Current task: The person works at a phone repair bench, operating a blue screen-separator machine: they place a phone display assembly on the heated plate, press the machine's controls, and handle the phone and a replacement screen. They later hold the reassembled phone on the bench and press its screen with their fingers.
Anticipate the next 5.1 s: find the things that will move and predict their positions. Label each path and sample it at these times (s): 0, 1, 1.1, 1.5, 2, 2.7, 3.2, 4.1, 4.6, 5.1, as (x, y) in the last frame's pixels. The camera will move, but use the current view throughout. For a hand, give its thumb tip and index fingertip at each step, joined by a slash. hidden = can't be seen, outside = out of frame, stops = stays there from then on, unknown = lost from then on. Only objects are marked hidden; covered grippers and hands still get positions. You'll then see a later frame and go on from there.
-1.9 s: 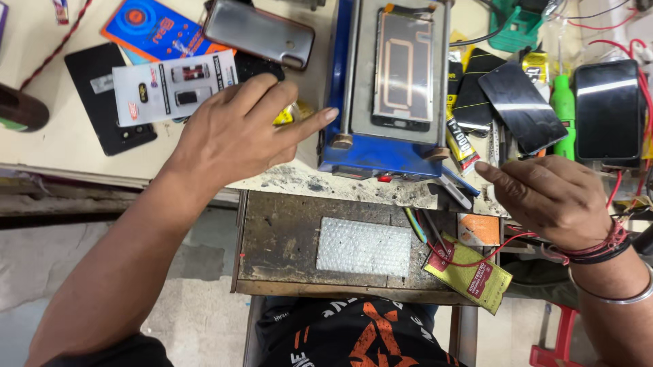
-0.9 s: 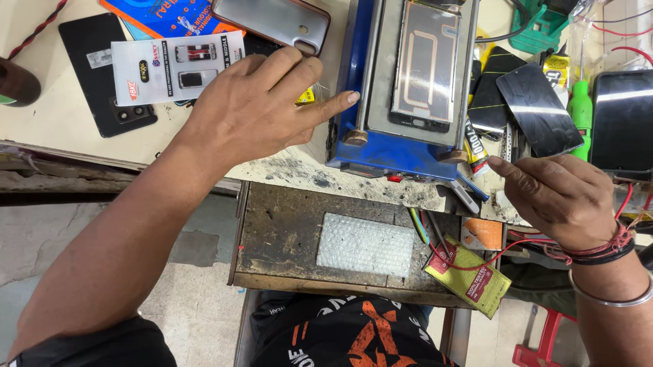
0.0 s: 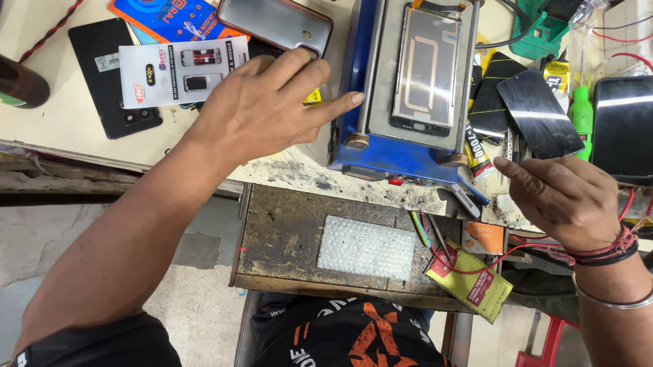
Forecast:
small yellow cutting-wire spool: (312, 97) (310, 88) (312, 89) (311, 90) (320, 96) (318, 100) (322, 102) (304, 96) (338, 104) (313, 85)
left hand: (304, 118)/(356, 93) (313, 110)/(357, 86) (311, 111)/(357, 87) (311, 101)/(357, 84) (313, 121)/(359, 92) (314, 123)/(356, 95) (313, 117)/(363, 96) (303, 113)/(349, 90) (328, 128)/(377, 103) (313, 114)/(360, 83)
right hand: (515, 175)/(499, 159) (517, 174)/(501, 158) (520, 171)/(502, 156) (518, 167)/(500, 154) (525, 163)/(507, 149) (523, 163)/(508, 148) (524, 159)/(510, 146) (514, 161)/(501, 149) (536, 170)/(523, 152) (519, 172)/(503, 157)

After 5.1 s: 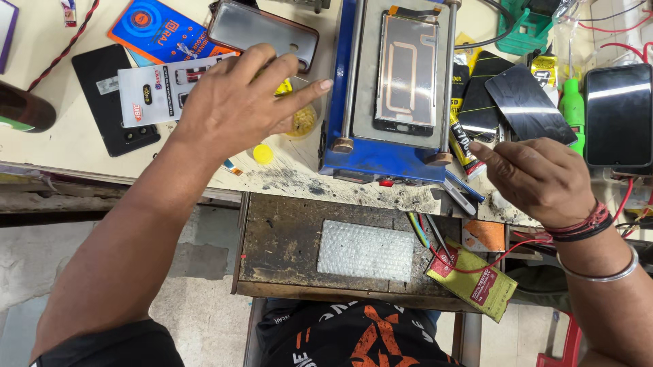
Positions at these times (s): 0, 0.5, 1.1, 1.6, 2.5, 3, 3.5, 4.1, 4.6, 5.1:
small yellow cutting-wire spool: (284, 87) (299, 90) (301, 94) (300, 96) (302, 106) (281, 86) (295, 98) (303, 101) (306, 115) (278, 97)
left hand: (288, 115)/(327, 81) (296, 97)/(337, 86) (300, 115)/(342, 90) (299, 119)/(342, 96) (299, 124)/(343, 103) (285, 115)/(324, 80) (298, 111)/(338, 94) (301, 107)/(346, 93) (308, 121)/(350, 105) (284, 119)/(322, 91)
right hand: (494, 159)/(474, 145) (504, 166)/(485, 151) (510, 165)/(492, 147) (506, 176)/(494, 154) (512, 177)/(496, 154) (489, 178)/(472, 156) (499, 170)/(483, 157) (501, 155)/(484, 141) (506, 151)/(487, 134) (487, 146)/(470, 130)

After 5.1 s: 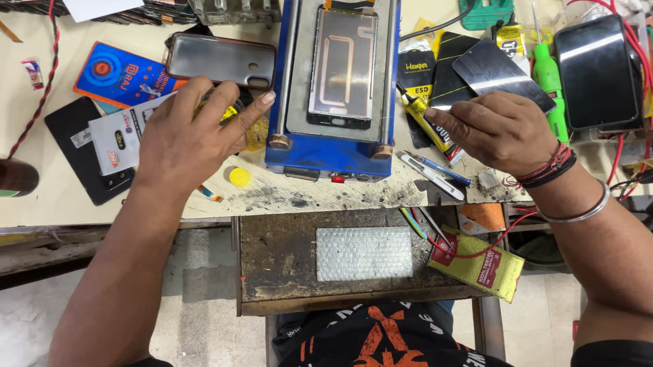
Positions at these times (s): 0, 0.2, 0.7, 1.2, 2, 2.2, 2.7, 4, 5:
small yellow cutting-wire spool: (228, 112) (229, 111) (254, 104) (273, 106) (293, 124) hidden hidden hidden hidden
left hand: (241, 133)/(270, 98) (242, 129)/(271, 95) (257, 114)/(292, 86) (288, 133)/(307, 88) (296, 157)/(314, 99) (296, 149)/(311, 95) (300, 155)/(313, 109) (251, 145)/(286, 107) (222, 107)/(255, 70)
right hand: (453, 123)/(430, 111) (454, 115)/(429, 104) (464, 87)/(442, 76) (456, 113)/(443, 90) (445, 140)/(437, 113) (446, 137)/(437, 113) (447, 143)/(435, 116) (465, 126)/(444, 105) (440, 92)/(419, 79)

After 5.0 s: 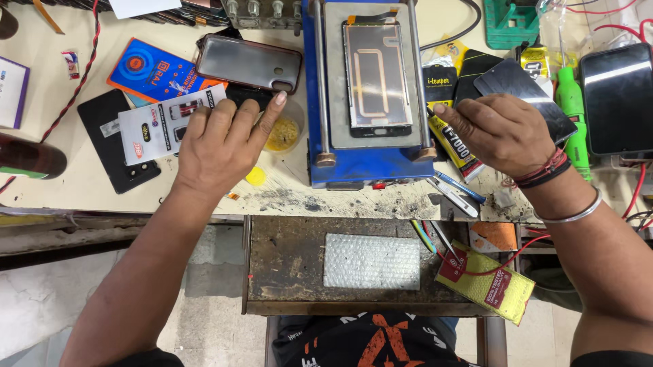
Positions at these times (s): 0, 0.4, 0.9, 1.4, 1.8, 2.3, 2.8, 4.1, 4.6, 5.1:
left hand: (244, 121)/(278, 90) (255, 119)/(292, 93) (264, 113)/(289, 87) (272, 120)/(291, 94) (294, 155)/(305, 124) (295, 173)/(303, 137) (295, 182)/(302, 156) (256, 176)/(275, 143) (252, 177)/(269, 149) (248, 176)/(271, 146)
right hand: (455, 120)/(436, 108) (471, 119)/(447, 97) (460, 135)/(448, 109) (462, 147)/(455, 119) (451, 145)/(448, 118) (438, 170)/(436, 141) (441, 185)/(442, 157) (444, 185)/(441, 160) (445, 186)/(442, 164) (448, 177)/(444, 160)

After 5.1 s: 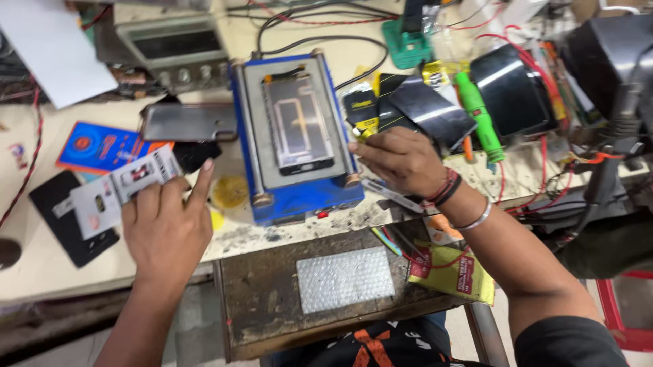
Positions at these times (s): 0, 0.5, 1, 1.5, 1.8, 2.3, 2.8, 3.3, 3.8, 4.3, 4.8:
left hand: (194, 198)/(208, 167) (196, 197)/(208, 161) (208, 194)/(222, 157) (225, 186)/(242, 153) (240, 181)/(257, 151) (234, 179)/(255, 149) (221, 182)/(242, 150) (214, 186)/(227, 159) (224, 194)/(233, 159) (245, 196)/(244, 168) (243, 200)/(246, 170)
right hand: (363, 161)/(350, 145) (366, 159)/(350, 146) (374, 160)/(358, 146) (382, 159)/(367, 144) (390, 156)/(373, 142) (397, 153)/(379, 138) (387, 151)/(369, 135) (393, 157)/(368, 136) (368, 160)/(358, 140) (360, 173)/(355, 147) (362, 180)/(358, 154)

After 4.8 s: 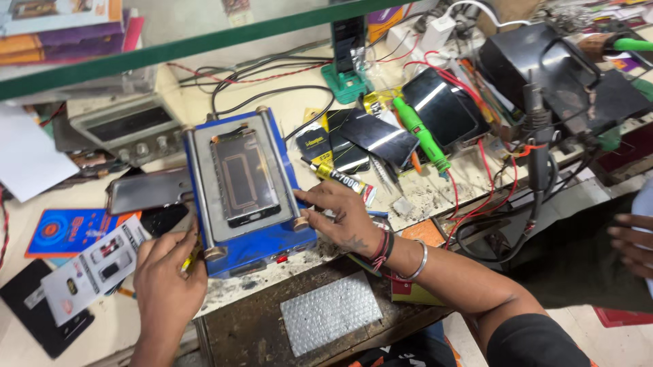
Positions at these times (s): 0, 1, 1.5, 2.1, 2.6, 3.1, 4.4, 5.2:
small yellow cutting-wire spool: (187, 263) (165, 274) (132, 276) (140, 277) hidden hidden hidden hidden
left hand: (199, 257)/(197, 227) (182, 286)/(189, 249) (145, 281)/(158, 241) (151, 282)/(166, 244) (147, 294)/(166, 254) (149, 298)/(164, 256) (146, 304)/(160, 266) (138, 292)/(155, 254)
right hand: (307, 215)/(298, 191) (287, 287)/(260, 265) (307, 219)/(285, 203) (298, 263)/(259, 257) (304, 272)/(251, 281) (280, 323)/(252, 289) (282, 322)/(256, 288) (292, 319)/(260, 308)

